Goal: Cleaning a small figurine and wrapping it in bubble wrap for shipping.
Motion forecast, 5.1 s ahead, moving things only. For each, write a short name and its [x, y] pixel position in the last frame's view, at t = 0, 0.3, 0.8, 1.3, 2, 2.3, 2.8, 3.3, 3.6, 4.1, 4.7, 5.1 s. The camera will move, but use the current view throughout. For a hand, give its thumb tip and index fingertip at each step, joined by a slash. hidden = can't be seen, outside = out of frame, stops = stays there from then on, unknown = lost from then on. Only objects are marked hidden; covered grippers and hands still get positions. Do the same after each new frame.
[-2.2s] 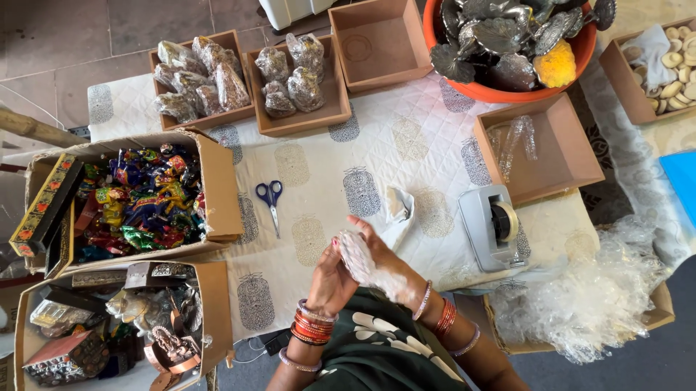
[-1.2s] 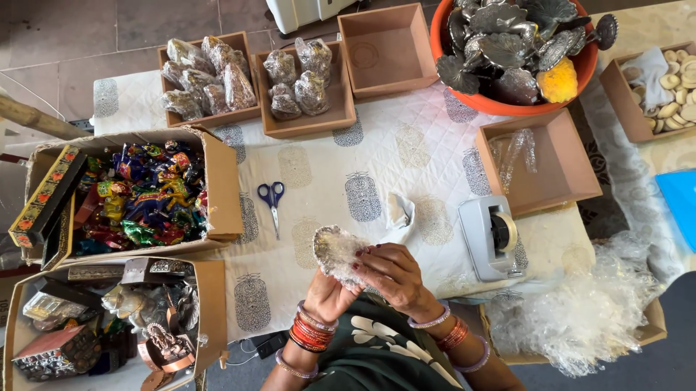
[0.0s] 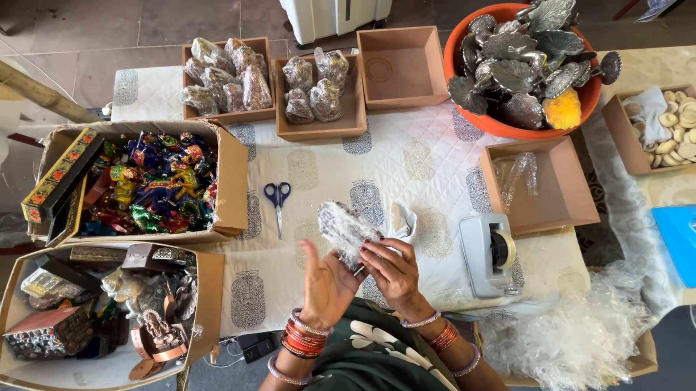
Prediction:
bubble-wrapped flat silver figurine: [348, 231] [346, 226] [348, 225] [354, 227] [360, 232] [349, 227] [353, 229] [357, 226] [354, 229] [343, 231] [355, 227] [364, 226]
left hand: [303, 243]/[356, 236] [351, 252]/[358, 242] [349, 248]/[358, 243] [350, 255]/[353, 251] [351, 255]/[341, 235] [355, 258]/[335, 234] [349, 259]/[343, 249] [348, 254]/[340, 238] [345, 253]/[337, 240] [334, 254]/[332, 244] [340, 252]/[338, 238] [343, 248]/[343, 237]
right hand: [361, 259]/[361, 249] [357, 267]/[361, 254] [373, 264]/[360, 254] [365, 253]/[374, 223] [366, 247]/[373, 226] [356, 251]/[362, 228] [362, 258]/[360, 234] [360, 255]/[360, 239] [355, 251]/[355, 235] [349, 259]/[351, 246] [349, 251]/[353, 235] [354, 244]/[356, 230]

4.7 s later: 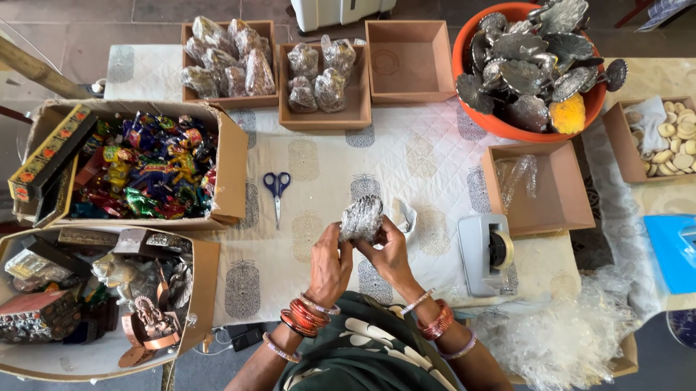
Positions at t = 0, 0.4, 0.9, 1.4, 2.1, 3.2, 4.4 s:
bubble-wrapped flat silver figurine: [361, 218] [370, 217] [366, 218] [358, 202] [371, 200] [403, 224] [347, 115]
left hand: [346, 242]/[344, 228] [349, 239]/[349, 228] [347, 231]/[353, 221] [346, 223]/[349, 216] [360, 224]/[360, 215] [384, 241]/[386, 225] [322, 149]/[328, 146]
right hand: [354, 241]/[358, 226] [358, 235]/[361, 221] [360, 231]/[363, 214] [370, 229]/[368, 212] [378, 217]/[378, 213] [401, 217]/[374, 196] [354, 150]/[354, 133]

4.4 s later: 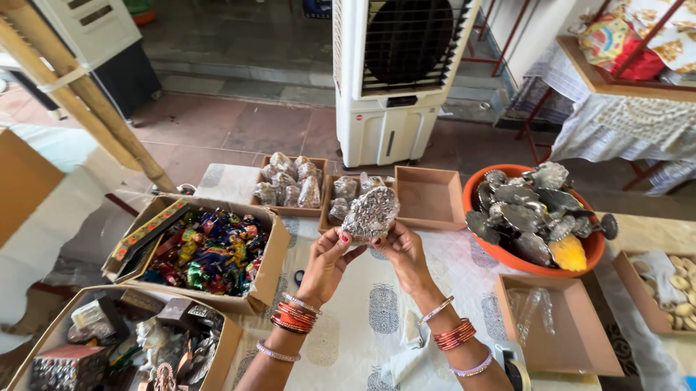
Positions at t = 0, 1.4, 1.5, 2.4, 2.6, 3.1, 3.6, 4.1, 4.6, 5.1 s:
bubble-wrapped flat silver figurine: [370, 215] [341, 185] [340, 189] [356, 229] [377, 249] [481, 339] [354, 331] [370, 256] [392, 204] [370, 212]
left hand: [348, 237]/[352, 236] [324, 213]/[321, 199] [319, 214]/[316, 202] [332, 248]/[334, 245] [357, 266]/[362, 265] [418, 316]/[414, 313] [337, 346]/[337, 347] [347, 264]/[351, 263] [374, 209]/[374, 209] [356, 215]/[357, 212]
right hand: [372, 242]/[374, 229] [347, 214]/[354, 204] [344, 214]/[348, 208] [361, 254]/[363, 253] [386, 274]/[388, 274] [494, 330]/[474, 319] [355, 355]/[358, 358] [363, 266]/[370, 257] [392, 210]/[394, 205] [382, 216]/[378, 207]

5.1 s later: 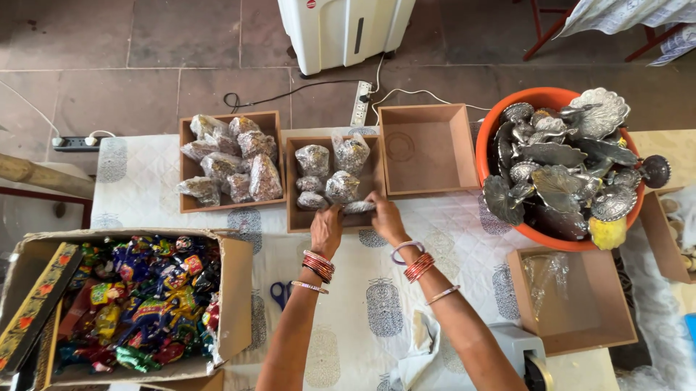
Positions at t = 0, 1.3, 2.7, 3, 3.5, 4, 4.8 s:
bubble-wrapped flat silver figurine: [358, 207] [369, 191] [357, 178] stops
left hand: [340, 215]/[340, 209] [344, 201]/[346, 194] [346, 189]/[338, 186] [350, 187]/[341, 186] [326, 200]/[336, 179] [324, 212]/[321, 172] [298, 224]/[305, 216]
right hand: [374, 210]/[367, 199] [382, 197]/[371, 184] [372, 186]/[365, 170] [373, 188]/[365, 172] [374, 188]/[368, 172] [365, 191]/[367, 161] [359, 302]/[364, 278]

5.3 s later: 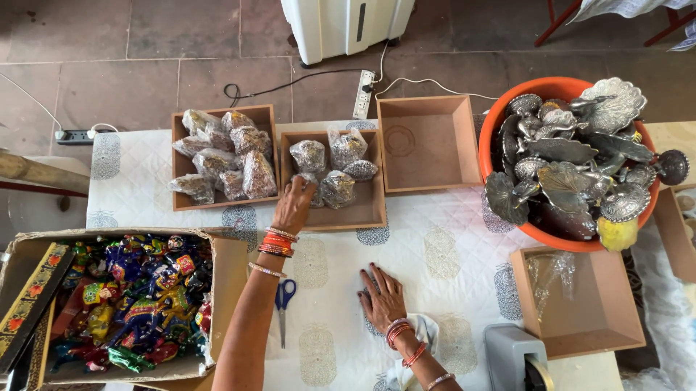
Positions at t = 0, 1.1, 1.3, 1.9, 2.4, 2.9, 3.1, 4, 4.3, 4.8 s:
small bubble-wrapped figurine: [314, 199] [313, 199] [311, 200] [310, 199] [310, 203] [310, 203] [310, 203] [304, 194] [277, 186] [308, 191]
large bubble-wrapped figurine: [337, 189] [337, 189] [337, 189] [337, 189] [337, 189] [337, 189] [337, 189] [336, 185] [328, 196] [325, 203]
left hand: [304, 196]/[314, 184] [298, 197]/[305, 186] [293, 196]/[297, 187] [299, 202]/[301, 186] [299, 231]/[285, 216] [296, 255]/[287, 235] [292, 218]/[291, 197] [296, 192]/[296, 187] [268, 191]/[262, 178] [294, 197]/[291, 184]
right hand: [361, 295]/[364, 270] [362, 294]/[364, 270] [361, 296]/[363, 271] [360, 296]/[363, 272] [363, 298]/[365, 274] [361, 295]/[365, 270] [353, 232]/[365, 210] [333, 199]/[351, 174] [326, 210]/[342, 184] [326, 221]/[336, 189]

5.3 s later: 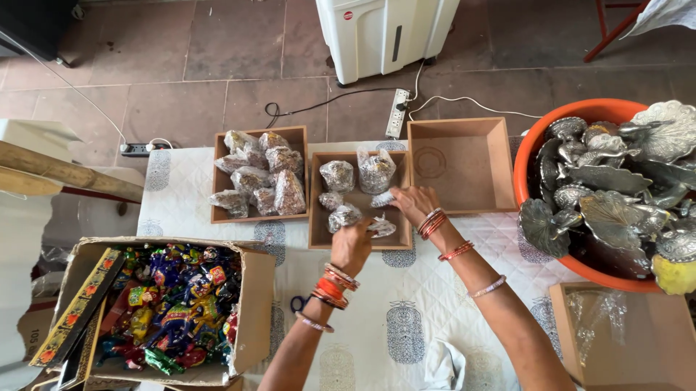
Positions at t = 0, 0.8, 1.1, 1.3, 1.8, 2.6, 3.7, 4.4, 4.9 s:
small bubble-wrapped figurine: [381, 227] [387, 207] [389, 205] [386, 206] [381, 204] [380, 207] [380, 205] [382, 208] [381, 211]
tiny bubble-wrapped figurine: [331, 200] [331, 200] [331, 200] [331, 200] [331, 198] [333, 198] [360, 197] [354, 195] [354, 195]
left hand: [369, 230]/[372, 222] [378, 208]/[373, 189] [376, 216]/[376, 194] [369, 215]/[377, 199] [318, 196]/[329, 183] [321, 198]/[327, 193] [351, 190]/[353, 191] [351, 199]/[359, 193] [334, 364]/[339, 355]
right hand: [392, 201]/[394, 195] [395, 190]/[390, 181] [396, 191]/[390, 177] [395, 192]/[389, 177] [394, 208]/[394, 189] [387, 209]/[390, 202] [388, 207]/[391, 202] [389, 209]/[391, 200] [388, 219]/[389, 197]

